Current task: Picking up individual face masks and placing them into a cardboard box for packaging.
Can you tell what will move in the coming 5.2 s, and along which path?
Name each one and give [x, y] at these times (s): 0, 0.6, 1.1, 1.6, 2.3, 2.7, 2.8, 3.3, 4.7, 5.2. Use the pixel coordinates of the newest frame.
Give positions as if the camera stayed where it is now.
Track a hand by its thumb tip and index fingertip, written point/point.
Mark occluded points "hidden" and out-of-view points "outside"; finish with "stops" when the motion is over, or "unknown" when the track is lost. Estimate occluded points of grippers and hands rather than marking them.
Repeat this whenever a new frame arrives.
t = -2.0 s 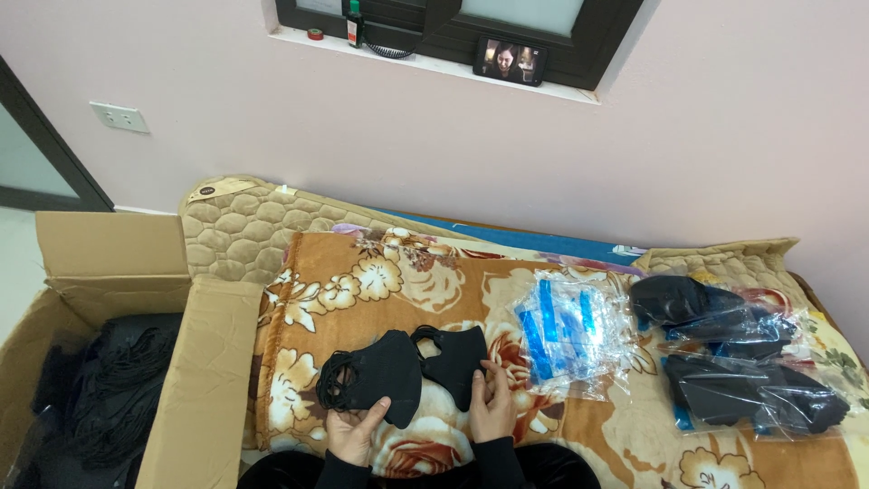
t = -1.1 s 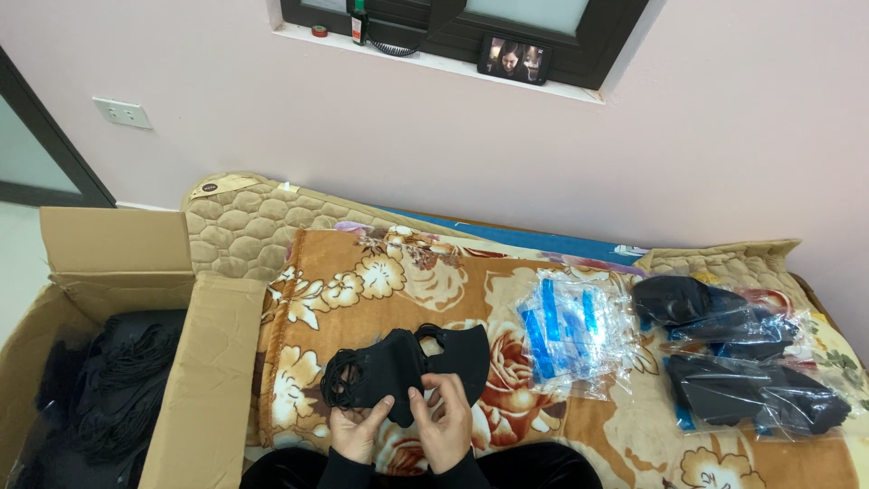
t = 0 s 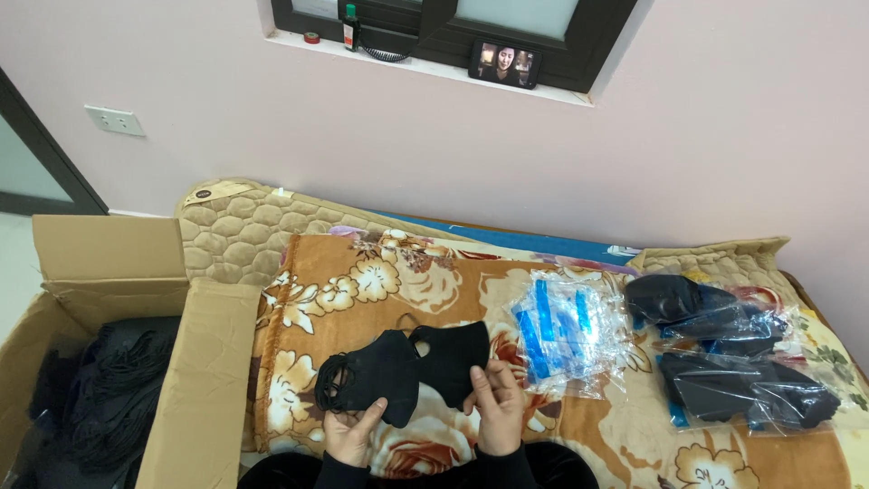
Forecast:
black face mask: hidden hidden hidden hidden hidden hidden hidden [384, 373] [454, 361] [453, 361]
left hand: [381, 398]/[359, 373] [383, 399]/[367, 388] [383, 399]/[364, 401] [383, 397]/[362, 375] [386, 398]/[372, 382] [386, 398]/[367, 408] [386, 398]/[366, 408] [386, 399]/[369, 398] [378, 398]/[356, 372] [381, 398]/[367, 398]
right hand: [476, 371]/[481, 368] [479, 371]/[484, 367] [476, 370]/[484, 359] [480, 371]/[484, 359] [413, 386]/[419, 370] [411, 391]/[419, 366] [411, 391]/[419, 363] [412, 386]/[419, 374] [479, 370]/[477, 376] [474, 371]/[485, 365]

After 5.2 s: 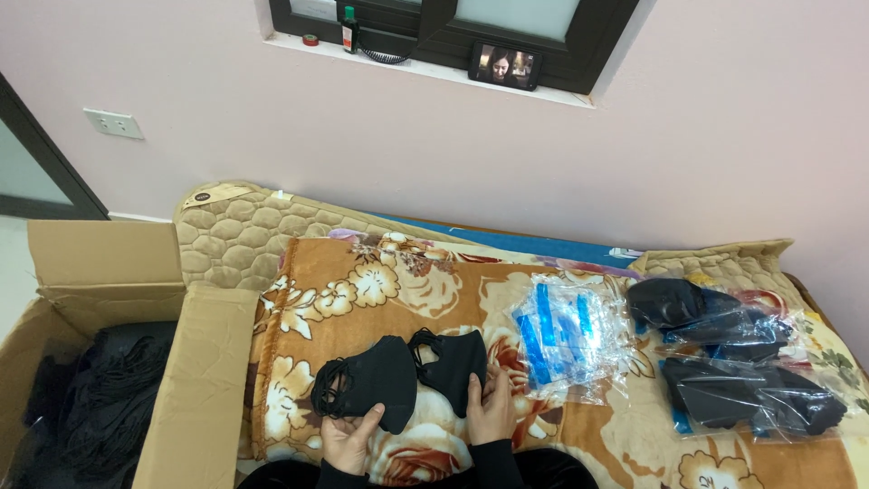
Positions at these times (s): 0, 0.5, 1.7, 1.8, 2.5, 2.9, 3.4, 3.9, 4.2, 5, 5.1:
black face mask: hidden hidden [383, 379] [384, 379] [461, 367] stops
left hand: [381, 404]/[366, 404] [381, 405]/[365, 406] [385, 407]/[370, 396] [386, 407]/[355, 424] [379, 407]/[356, 399] [379, 407]/[365, 407] [379, 407]/[341, 434] [381, 407]/[344, 433] [381, 405]/[345, 434] [384, 406]/[369, 395] [384, 406]/[373, 404]
right hand: [475, 376]/[487, 369] [472, 376]/[476, 364] [407, 405]/[407, 397] [410, 402]/[408, 394] [478, 385]/[477, 393] [481, 376]/[485, 377] [475, 378]/[488, 364] [473, 378]/[482, 360] [473, 378]/[479, 363] [418, 397]/[424, 367] [416, 398]/[424, 367]

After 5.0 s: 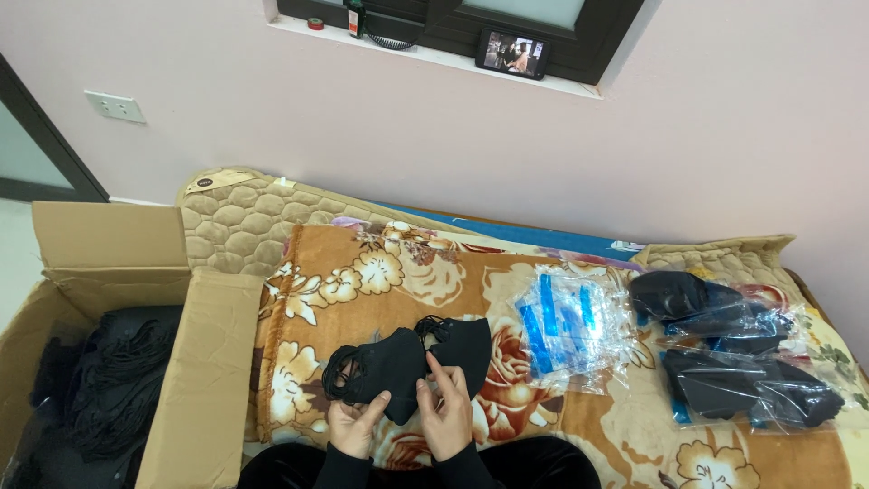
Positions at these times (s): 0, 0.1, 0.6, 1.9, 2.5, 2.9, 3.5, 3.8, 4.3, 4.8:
black face mask: hidden hidden [387, 368] [457, 352] stops
left hand: [388, 392]/[374, 380] [388, 391]/[377, 389] [389, 393]/[374, 373] [381, 392]/[349, 423] [383, 392]/[351, 425] [384, 392]/[350, 423] [386, 392]/[352, 424] [389, 392]/[356, 424] [389, 392]/[372, 398] [387, 394]/[349, 425]
right hand: [423, 382]/[429, 353] [421, 384]/[429, 353] [411, 389]/[410, 380] [478, 364]/[485, 357] [475, 362]/[488, 350] [474, 363]/[483, 350] [456, 373]/[457, 364] [418, 384]/[425, 358] [412, 389]/[412, 386] [439, 386]/[438, 378]

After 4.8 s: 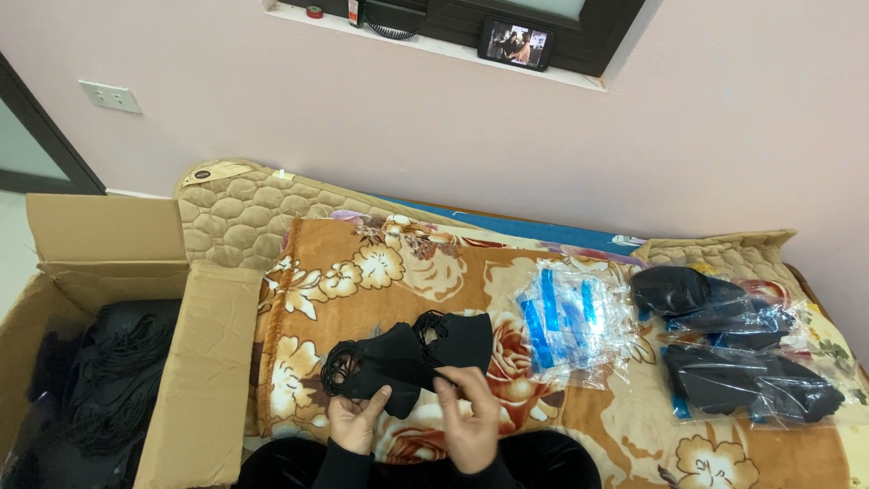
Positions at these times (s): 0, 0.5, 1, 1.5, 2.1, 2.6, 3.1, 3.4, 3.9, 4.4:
black face mask: [401, 359] [458, 347] [457, 348] [456, 347] [457, 348] [460, 345] [460, 345] [460, 345] [460, 345] hidden
black face mask: hidden hidden hidden hidden hidden hidden hidden [386, 363] [389, 364] [457, 351]
left hand: [388, 388]/[349, 420] [385, 389]/[348, 419] [386, 389]/[350, 421] [385, 389]/[348, 420] [387, 388]/[350, 418] [386, 388]/[350, 419] [389, 388]/[356, 420] [388, 389]/[354, 421] [387, 390]/[359, 406] [383, 395]/[357, 388]
right hand: [441, 381]/[439, 373] [485, 354]/[489, 359] [482, 356]/[487, 354] [477, 357]/[486, 338] [476, 358]/[482, 341] [454, 368]/[452, 351] [419, 384]/[423, 356] [409, 391]/[410, 378] [424, 381]/[422, 373] [482, 361]/[485, 362]

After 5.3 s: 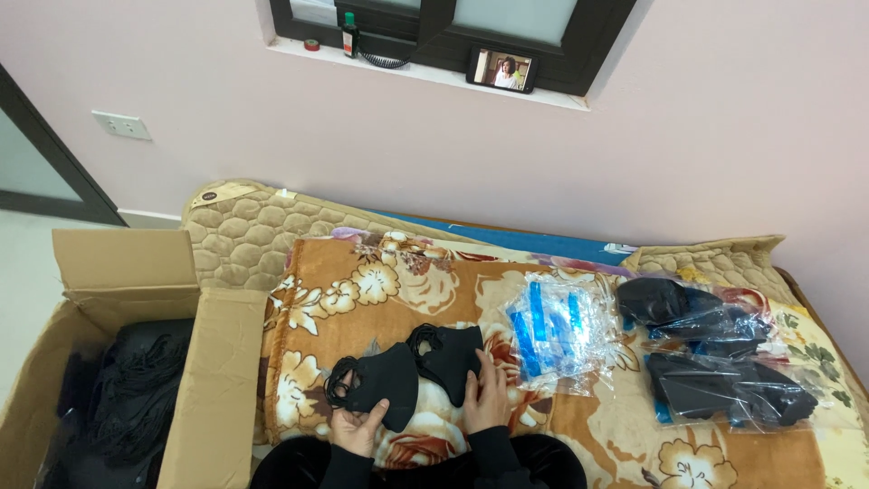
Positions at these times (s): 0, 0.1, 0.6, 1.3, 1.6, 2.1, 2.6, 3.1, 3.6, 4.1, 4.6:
black face mask: hidden hidden hidden hidden hidden [385, 379] [393, 378] [452, 358] stops
left hand: [385, 400]/[351, 424] [386, 400]/[349, 425] [385, 400]/[368, 421] [387, 401]/[366, 415] [388, 401]/[361, 425] [389, 403]/[374, 380] [384, 403]/[354, 376] stops
right hand: [472, 372]/[478, 350] [472, 373]/[471, 353] [471, 374]/[467, 354] [418, 394]/[422, 371] [412, 404]/[422, 372] [408, 403]/[410, 402] [444, 390]/[440, 382] [471, 368]/[474, 367] [466, 370]/[483, 353] [462, 370]/[472, 354] [466, 370]/[474, 353]

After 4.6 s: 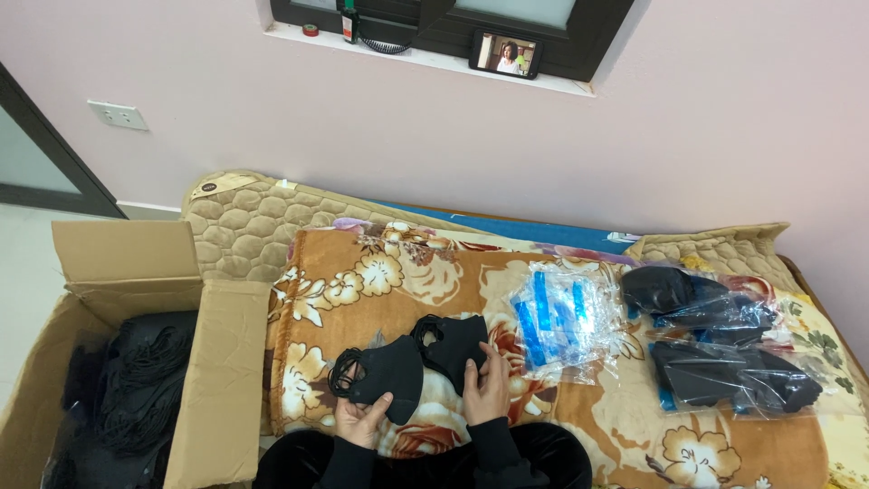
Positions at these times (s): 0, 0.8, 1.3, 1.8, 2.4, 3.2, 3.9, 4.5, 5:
black face mask: hidden hidden [389, 373] [391, 371] [457, 344] stops
right hand: [471, 361]/[479, 344] [422, 390]/[431, 359] [407, 400]/[411, 389] [418, 392]/[417, 388] [473, 357]/[476, 359] [472, 358]/[483, 338] [470, 359]/[479, 341] [475, 358]/[483, 341] [430, 386]/[430, 364]

